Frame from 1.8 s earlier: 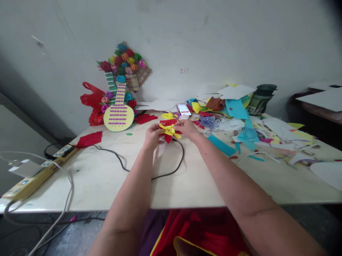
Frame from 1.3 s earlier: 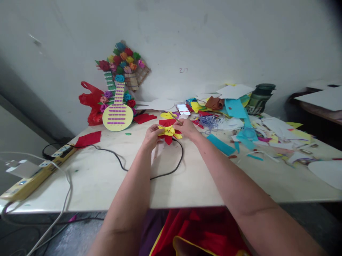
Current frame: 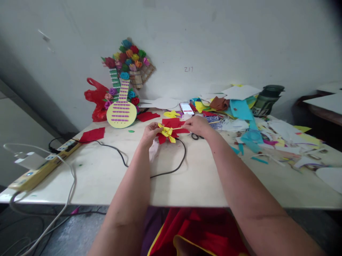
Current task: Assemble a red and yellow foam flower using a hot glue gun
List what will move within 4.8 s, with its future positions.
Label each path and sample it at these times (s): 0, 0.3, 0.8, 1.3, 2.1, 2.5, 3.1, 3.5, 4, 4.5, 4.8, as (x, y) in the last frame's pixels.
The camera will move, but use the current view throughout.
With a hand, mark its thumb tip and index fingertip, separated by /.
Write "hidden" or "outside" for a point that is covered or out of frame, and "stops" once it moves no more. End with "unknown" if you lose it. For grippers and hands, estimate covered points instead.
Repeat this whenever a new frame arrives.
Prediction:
left hand: (165, 128)/(161, 127) (165, 128)/(162, 127) (167, 129)/(165, 126) (165, 130)/(166, 124) (166, 132)/(167, 127) (166, 132)/(167, 130) (167, 130)/(166, 130) (167, 131)/(165, 130) (169, 132)/(167, 130) stops
right hand: (182, 126)/(186, 130) (180, 126)/(182, 129) (177, 130)/(171, 128) (174, 132)/(169, 128) (175, 132)/(168, 129) (174, 131)/(167, 129) (174, 130)/(166, 126) (174, 130)/(166, 126) (173, 129)/(171, 129) stops

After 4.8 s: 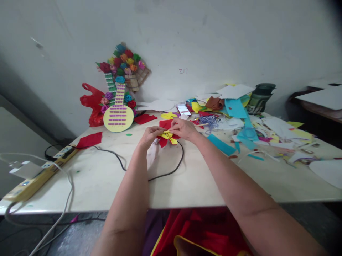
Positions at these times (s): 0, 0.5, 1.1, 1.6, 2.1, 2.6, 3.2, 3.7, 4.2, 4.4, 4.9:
red and yellow foam flower on a wooden stick: (167, 136) (168, 136) (169, 134) (157, 126) (154, 126) (153, 126) (156, 128) (160, 130) stops
white hot glue gun: (153, 148) (153, 148) (153, 148) (153, 148) (149, 144) (168, 135) (171, 125) stops
left hand: (164, 131)/(166, 131) (165, 133)/(167, 132) (166, 131)/(167, 129) (151, 123)/(151, 121) (147, 123)/(148, 121) (147, 124)/(147, 122) (152, 127)/(152, 124) (156, 127)/(156, 126) stops
right hand: (171, 131)/(169, 131) (171, 131)/(170, 132) (171, 128)/(168, 127) (168, 134)/(170, 134) (168, 143)/(161, 136) (173, 136)/(176, 135) (177, 131)/(182, 132) (172, 131)/(174, 127) stops

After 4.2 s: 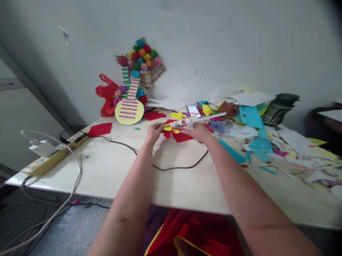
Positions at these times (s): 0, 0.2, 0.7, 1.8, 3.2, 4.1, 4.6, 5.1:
red and yellow foam flower on a wooden stick: (170, 129) (170, 129) (171, 129) (169, 129) (165, 122) (166, 123) (169, 124) (173, 128)
white hot glue gun: (183, 124) (183, 125) (183, 125) (185, 123) (162, 137) (170, 139) stops
large red foam sheet: (182, 135) (182, 135) (182, 135) (182, 135) (182, 135) (180, 129) (208, 113) (220, 121)
left hand: (168, 124)/(167, 124) (167, 123)/(167, 124) (167, 123)/(167, 124) (167, 125)/(166, 124) (160, 118)/(159, 117) (160, 120)/(159, 118) (165, 120)/(163, 118) (171, 124)/(170, 122)
right hand: (181, 131)/(182, 125) (181, 131)/(182, 126) (181, 131)/(182, 126) (181, 130)/(182, 124) (169, 141)/(160, 133) (183, 128)/(185, 128) (213, 117)/(214, 117) (201, 117)/(201, 113)

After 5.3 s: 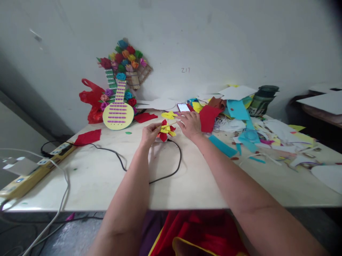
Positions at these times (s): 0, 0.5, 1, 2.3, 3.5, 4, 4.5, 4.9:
right hand: (178, 121)/(176, 117) (174, 128)/(171, 125) (175, 129)/(170, 129) (175, 129)/(170, 126) (176, 128)/(177, 129) stops

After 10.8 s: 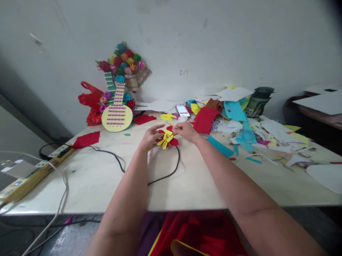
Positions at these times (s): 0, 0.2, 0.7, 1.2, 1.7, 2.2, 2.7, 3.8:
red and yellow foam flower on a wooden stick: (168, 137) (168, 137) (165, 132) (164, 130) (165, 132) (166, 135) stops
left hand: (165, 135)/(165, 126) (166, 135)/(166, 126) (163, 132)/(162, 125) (162, 130)/(160, 126) (163, 132)/(162, 126) (164, 134)/(164, 127) (164, 134)/(166, 128) (162, 133)/(161, 134)
right hand: (172, 129)/(180, 132) (172, 129)/(178, 133) (175, 123)/(175, 124) (177, 126)/(177, 127) (175, 128)/(175, 128) (176, 131)/(167, 128) (173, 131)/(166, 129) (171, 133)/(163, 130)

